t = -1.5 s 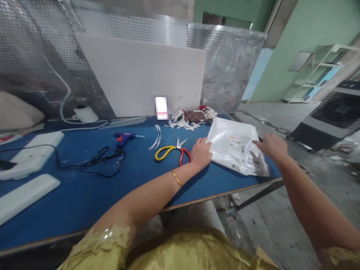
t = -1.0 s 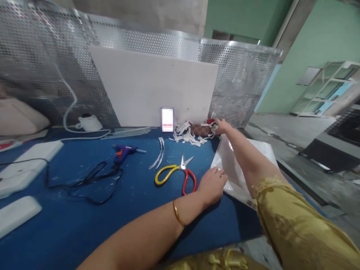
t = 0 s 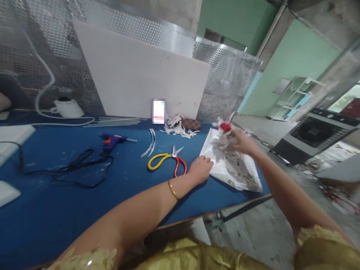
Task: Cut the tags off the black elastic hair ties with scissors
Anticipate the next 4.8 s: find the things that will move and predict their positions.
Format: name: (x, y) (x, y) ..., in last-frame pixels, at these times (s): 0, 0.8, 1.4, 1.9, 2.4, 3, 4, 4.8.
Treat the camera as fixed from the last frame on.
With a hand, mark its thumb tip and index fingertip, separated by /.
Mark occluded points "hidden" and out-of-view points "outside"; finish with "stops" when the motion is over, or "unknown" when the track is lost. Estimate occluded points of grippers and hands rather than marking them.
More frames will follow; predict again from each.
bundle of white, red and black hair ties: (225, 133) (221, 142) (218, 138) stops
bunch of white ribbon strips: (174, 123) (174, 123) (172, 121) (173, 117) (171, 115) (170, 124) (167, 127) (126, 120)
left hand: (208, 168)/(212, 167) (175, 160)/(178, 158) (166, 155)/(167, 156) (166, 157)/(167, 159) (166, 156)/(167, 159) (168, 159)/(168, 162) (168, 159)/(166, 164) (154, 148)/(156, 148)
right hand: (232, 142)/(231, 132) (221, 149)/(218, 142) (176, 119)/(177, 115) (176, 113)/(177, 110) (175, 112)/(176, 109) (169, 125)/(170, 122) (169, 121)/(170, 118) (170, 115)/(171, 113)

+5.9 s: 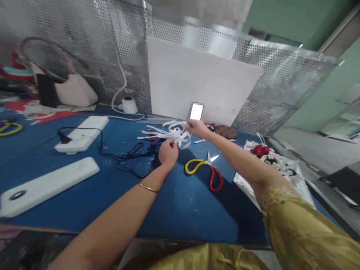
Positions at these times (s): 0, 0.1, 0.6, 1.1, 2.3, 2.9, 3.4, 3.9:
bunch of white ribbon strips: (173, 133) (172, 137) (176, 133) (182, 130) (190, 111) (172, 123) stops
loose white ribbon strip: hidden hidden hidden hidden (175, 144) (172, 146) (181, 113) hidden
left hand: (175, 144)/(175, 145) (174, 144)/(174, 145) (176, 144)/(174, 141) (192, 144)/(191, 145) unknown
right hand: (187, 128)/(187, 128) (185, 140)/(181, 133) (180, 130)/(182, 128) (183, 128)/(180, 127) (196, 102)/(194, 101) (179, 138)/(178, 135) (181, 110)/(183, 110) unknown

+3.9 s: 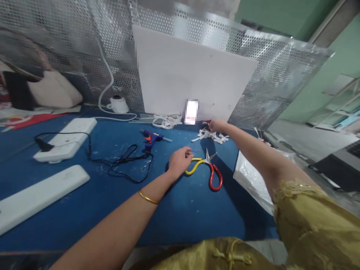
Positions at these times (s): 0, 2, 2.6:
white padded mailer bag: (256, 178) (256, 178) (274, 176)
bundle of white, red and black hair ties: hidden (263, 116) (265, 137)
left hand: (193, 156)/(193, 152) (247, 191)/(250, 188) (262, 186)/(260, 187)

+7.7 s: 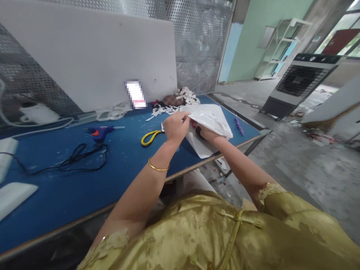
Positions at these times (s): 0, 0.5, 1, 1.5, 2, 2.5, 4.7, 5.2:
white padded mailer bag: (207, 126) (209, 126) (209, 126) (207, 126) (210, 123) (210, 123) (205, 120) (201, 120)
bunch of black elastic hair ties: (199, 131) (203, 134) (188, 109) (157, 121) (152, 122) stops
left hand: (188, 117)/(191, 115) (197, 131)/(198, 130) (189, 113)/(188, 118) (161, 111)/(158, 112) (197, 127)/(199, 126) (198, 130)/(199, 127) (193, 105)/(193, 107) (190, 101)/(192, 105)
right hand: (198, 128)/(193, 128) (201, 133)/(194, 131) (189, 112)/(185, 112) (206, 149)/(198, 150) (211, 130)/(208, 129) (204, 137)/(206, 137) unknown

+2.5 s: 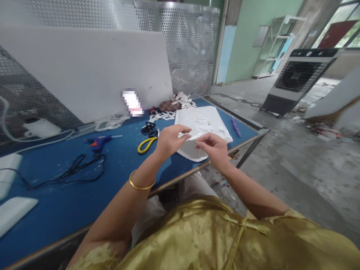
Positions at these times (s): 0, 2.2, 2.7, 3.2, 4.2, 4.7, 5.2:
white padded mailer bag: (201, 128) (197, 125) (192, 126) (186, 134) (180, 135) (176, 130) (179, 130)
left hand: (190, 136)/(192, 133) (183, 111)/(185, 113) (179, 108)/(182, 111) (167, 120)/(171, 119) (162, 119)/(166, 119) (182, 147)/(182, 144) (182, 144)/(184, 150)

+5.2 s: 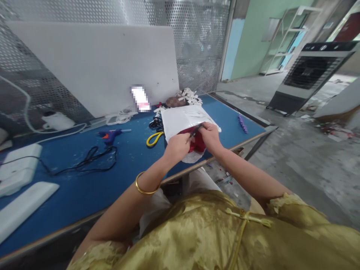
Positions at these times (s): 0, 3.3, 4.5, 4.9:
white padded mailer bag: (188, 124) (191, 120) (190, 123) (197, 124)
bunch of black elastic hair ties: hidden hidden (208, 143) (210, 131)
left hand: (191, 137)/(192, 144) (169, 116)/(172, 113) (172, 123)/(176, 118) (192, 115)/(200, 111)

